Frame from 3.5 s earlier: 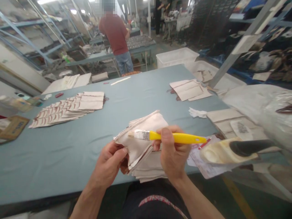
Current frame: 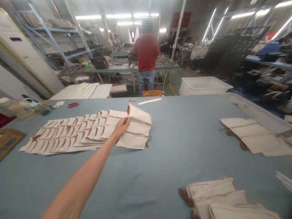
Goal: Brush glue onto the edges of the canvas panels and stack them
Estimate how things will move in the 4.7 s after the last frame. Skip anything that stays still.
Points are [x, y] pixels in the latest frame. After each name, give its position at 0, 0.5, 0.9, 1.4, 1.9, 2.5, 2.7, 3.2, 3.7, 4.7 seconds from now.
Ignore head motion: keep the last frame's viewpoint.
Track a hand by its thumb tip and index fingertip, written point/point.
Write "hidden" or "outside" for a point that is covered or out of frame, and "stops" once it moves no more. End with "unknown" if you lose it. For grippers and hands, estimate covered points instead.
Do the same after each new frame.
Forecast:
cream canvas panel with brown lining: [136, 128] [129, 124] [147, 131] stops
cream canvas panel with brown lining: [240, 213] [240, 213] [240, 213] [240, 213] [240, 213] [240, 213] [240, 213] [240, 213] [240, 213] outside
left hand: [132, 121]/[131, 119] [125, 117]/[123, 116] unknown

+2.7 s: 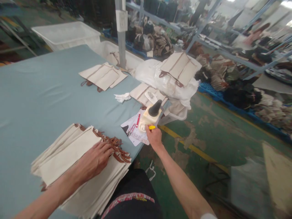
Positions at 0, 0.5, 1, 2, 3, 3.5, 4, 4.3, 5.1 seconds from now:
yellow-handled glue brush: [149, 128] [155, 131] [156, 132] [165, 149] [87, 149] [92, 181] outside outside outside
cream canvas panel with brown lining: [82, 165] [82, 165] [82, 165] [80, 165] [62, 163] [21, 191] [51, 201] [55, 199] [70, 195]
left hand: [106, 156]/[114, 155] [106, 162]/[110, 161] [106, 162]/[111, 163] [28, 175]/[37, 176] [56, 188]/[50, 204] outside outside outside outside
right hand: [145, 124]/[147, 127] [155, 126]/[154, 131] [156, 130]/[153, 131] [162, 146]/[159, 144] [85, 149]/[85, 145] [93, 171]/[90, 173] outside outside outside

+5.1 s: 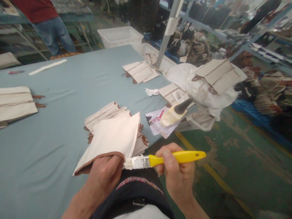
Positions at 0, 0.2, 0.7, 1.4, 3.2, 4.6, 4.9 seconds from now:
yellow-handled glue brush: [164, 159] [172, 148] [180, 149] [167, 167] hidden [101, 153] [133, 139]
cream canvas panel with brown lining: [111, 142] [116, 141] [126, 141] [108, 146] [90, 215] [77, 195] [94, 174]
left hand: [114, 160]/[120, 169] [123, 157]/[127, 167] [134, 155]/[138, 168] [96, 150]/[98, 156] [68, 192]/[74, 184] [70, 180]/[80, 170] unknown
right hand: [160, 149]/[153, 159] [169, 139]/[163, 148] [172, 142]/[168, 149] [169, 153]/[153, 165] unknown

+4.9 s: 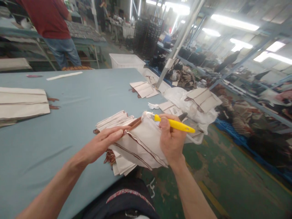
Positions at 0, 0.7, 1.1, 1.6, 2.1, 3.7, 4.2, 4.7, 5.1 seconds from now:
yellow-handled glue brush: [168, 122] [238, 168] [256, 198] outside outside [252, 189] [269, 202] [268, 205] [277, 213]
cream canvas panel with brown lining: [142, 143] [176, 177] [192, 194] outside outside [206, 195] [210, 189] [228, 215] outside
right hand: [162, 118]/[157, 117] [237, 162]/[220, 159] [257, 194]/[235, 195] outside outside [259, 187]/[240, 184] [272, 205]/[253, 198] [256, 203]/[254, 199] [261, 210]/[256, 205]

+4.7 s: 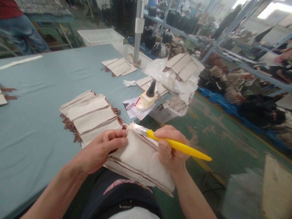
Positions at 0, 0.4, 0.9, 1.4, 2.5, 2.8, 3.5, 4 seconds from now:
yellow-handled glue brush: [165, 141] [171, 146] [152, 129] [156, 135] [173, 123] [169, 137] [147, 132] [155, 131]
cream canvas panel with brown lining: [141, 159] [143, 163] [135, 155] [137, 156] [144, 152] [140, 164] [142, 175] [145, 163]
left hand: [133, 143]/[133, 142] [135, 143]/[133, 142] [133, 141]/[133, 141] [138, 136]/[145, 142] [136, 154]/[139, 162] [130, 155]/[132, 168] [126, 158]/[125, 173] [129, 154]/[130, 170]
right hand: [156, 141]/[153, 138] [157, 146]/[154, 143] [150, 129]/[146, 126] [156, 131]/[150, 132] [175, 120]/[166, 119] [176, 129]/[164, 137] [147, 127]/[140, 137] [152, 123]/[145, 134]

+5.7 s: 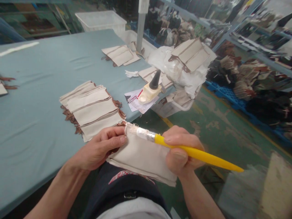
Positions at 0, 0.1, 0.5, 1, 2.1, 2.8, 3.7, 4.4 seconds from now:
yellow-handled glue brush: [178, 146] [175, 144] [165, 134] [164, 123] [171, 146] [168, 119] [182, 142] [169, 169]
cream canvas panel with brown lining: [144, 155] [144, 157] [141, 152] [138, 148] [126, 132] [141, 139] [140, 153] [135, 144]
left hand: [133, 141]/[136, 141] [133, 141]/[136, 141] [132, 138]/[134, 139] [131, 136]/[133, 136] [124, 147]/[130, 152] [126, 129]/[136, 128] [133, 152]/[140, 164] [129, 152]/[135, 159]

